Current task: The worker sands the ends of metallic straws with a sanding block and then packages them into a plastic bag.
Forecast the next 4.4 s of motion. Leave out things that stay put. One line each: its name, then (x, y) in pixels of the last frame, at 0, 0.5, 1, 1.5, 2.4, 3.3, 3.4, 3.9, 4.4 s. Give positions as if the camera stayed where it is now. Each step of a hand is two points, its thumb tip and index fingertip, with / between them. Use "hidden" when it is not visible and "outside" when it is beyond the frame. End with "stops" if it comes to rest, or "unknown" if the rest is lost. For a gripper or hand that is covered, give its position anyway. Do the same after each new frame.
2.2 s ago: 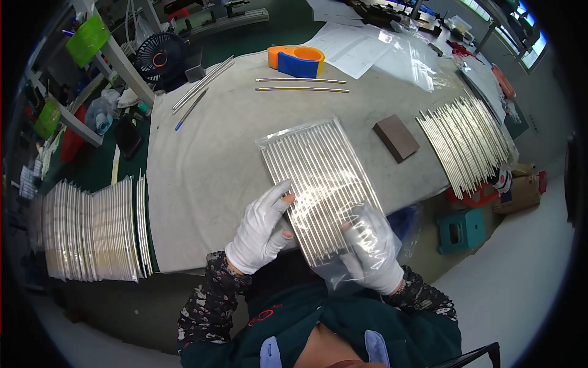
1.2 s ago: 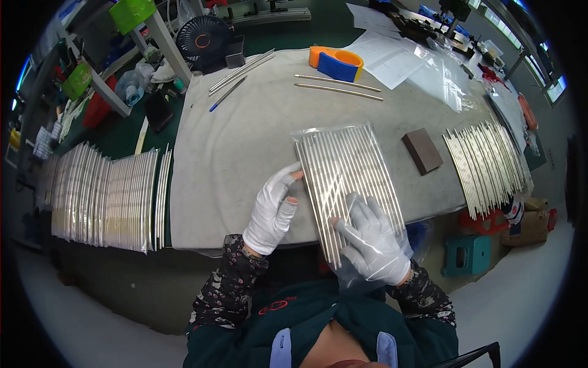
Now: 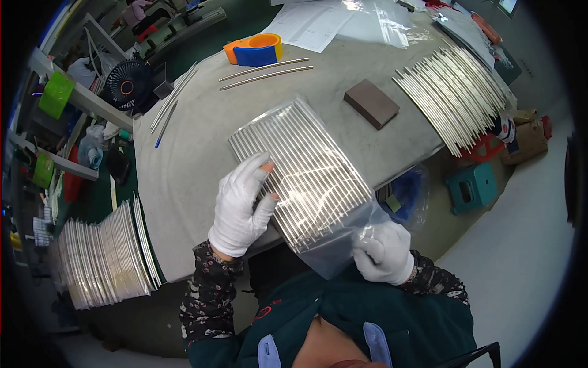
left hand: (280, 197)/(268, 164) (322, 170)/(314, 134) (327, 187)/(328, 147) (327, 189)/(329, 146) (246, 282)/(249, 260) (285, 237)/(295, 253) (292, 249)/(299, 264) (303, 264)/(310, 263) (308, 244)/(328, 244)
right hand: (356, 248)/(360, 242) (359, 195)/(351, 209) (349, 210)/(345, 222) (356, 217)/(353, 232) (284, 251)/(273, 254) (352, 202)/(353, 216) (360, 215)/(362, 230) (369, 231)/(371, 241) (353, 219)/(354, 236)

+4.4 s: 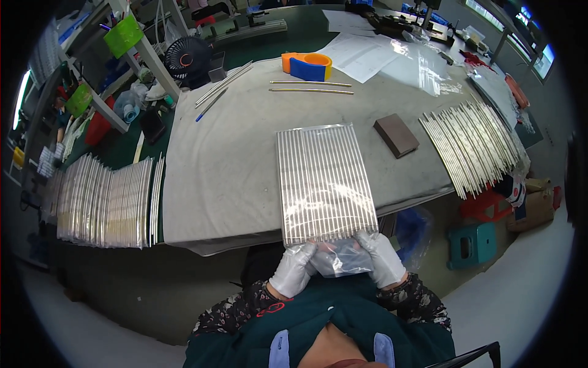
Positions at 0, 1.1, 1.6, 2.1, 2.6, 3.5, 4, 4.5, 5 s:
clear plastic bag of metal straws: (326, 196) (325, 184) (331, 191) stops
orange and blue tape dispenser: (307, 66) (307, 66) (307, 66) (310, 65) (352, 163) (383, 198) (349, 99) (348, 91) (358, 102)
strip of clear tape: hidden hidden hidden hidden hidden (248, 163) (301, 205) (306, 166) (288, 275)
left hand: (312, 243)/(329, 248) (316, 218)/(314, 185) (330, 232)/(334, 193) (336, 239)/(339, 194) (283, 175)/(286, 164) (165, 133)/(168, 140) (269, 189)/(265, 197) (245, 158)/(283, 146) (242, 282)/(250, 279)
right hand: (357, 231)/(355, 247) (337, 191)/(345, 137) (326, 122)/(323, 99) (315, 70)/(308, 53) (378, 173)/(370, 136) (410, 221)/(384, 195) (353, 119)/(355, 92) (345, 101)/(339, 81) (348, 245)/(335, 259)

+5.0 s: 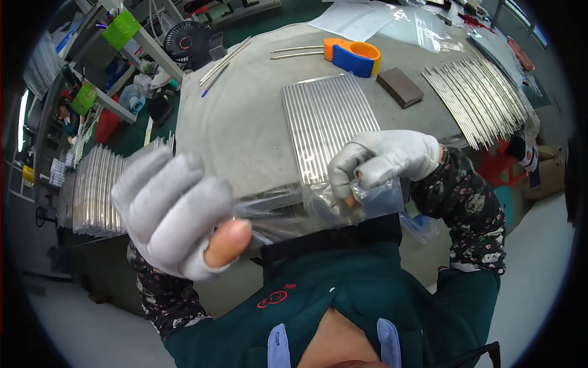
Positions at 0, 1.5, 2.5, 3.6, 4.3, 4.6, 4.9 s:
strip of clear tape: (296, 219) (319, 193) (367, 143) (353, 104) (325, 179) (318, 204) (307, 151)
left hand: (246, 226)/(249, 209) (244, 206)/(236, 199) (265, 215)/(256, 221) (227, 151)/(196, 123) (323, 115)/(302, 119) (316, 122)/(301, 125) (291, 115)/(286, 117)
right hand: (358, 184)/(348, 209) (401, 177)/(393, 165) (412, 121)/(409, 107) (389, 86)/(387, 74) (356, 138)/(351, 126) (367, 144)/(357, 134) (385, 104)/(382, 90)

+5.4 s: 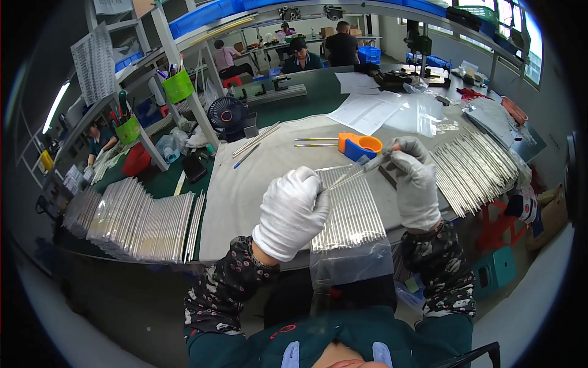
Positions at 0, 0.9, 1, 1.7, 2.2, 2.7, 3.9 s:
strip of clear tape: (323, 230) (328, 244) (333, 244) (350, 239) (354, 249) (342, 237) (338, 249)
left hand: (320, 193)/(316, 195) (310, 195)/(307, 194) (313, 194)/(306, 195) (303, 192)/(303, 202) (322, 229)/(314, 233) (328, 228)/(318, 231) (317, 247)/(320, 248)
right hand: (394, 154)/(395, 148) (325, 201)/(335, 210) (329, 202)/(337, 210) (344, 211)/(353, 225) (345, 216)/(347, 229) (345, 222)/(347, 230) (370, 238)/(370, 244)

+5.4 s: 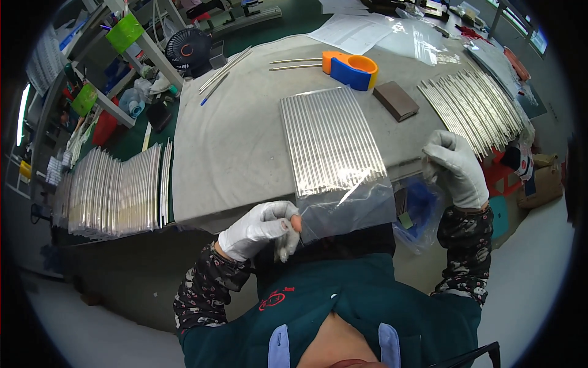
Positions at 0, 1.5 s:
strip of clear tape: (356, 191) (431, 236)
left hand: (287, 223)/(295, 230) (339, 229)/(335, 245)
right hand: (426, 143)/(432, 156) (432, 222)/(433, 232)

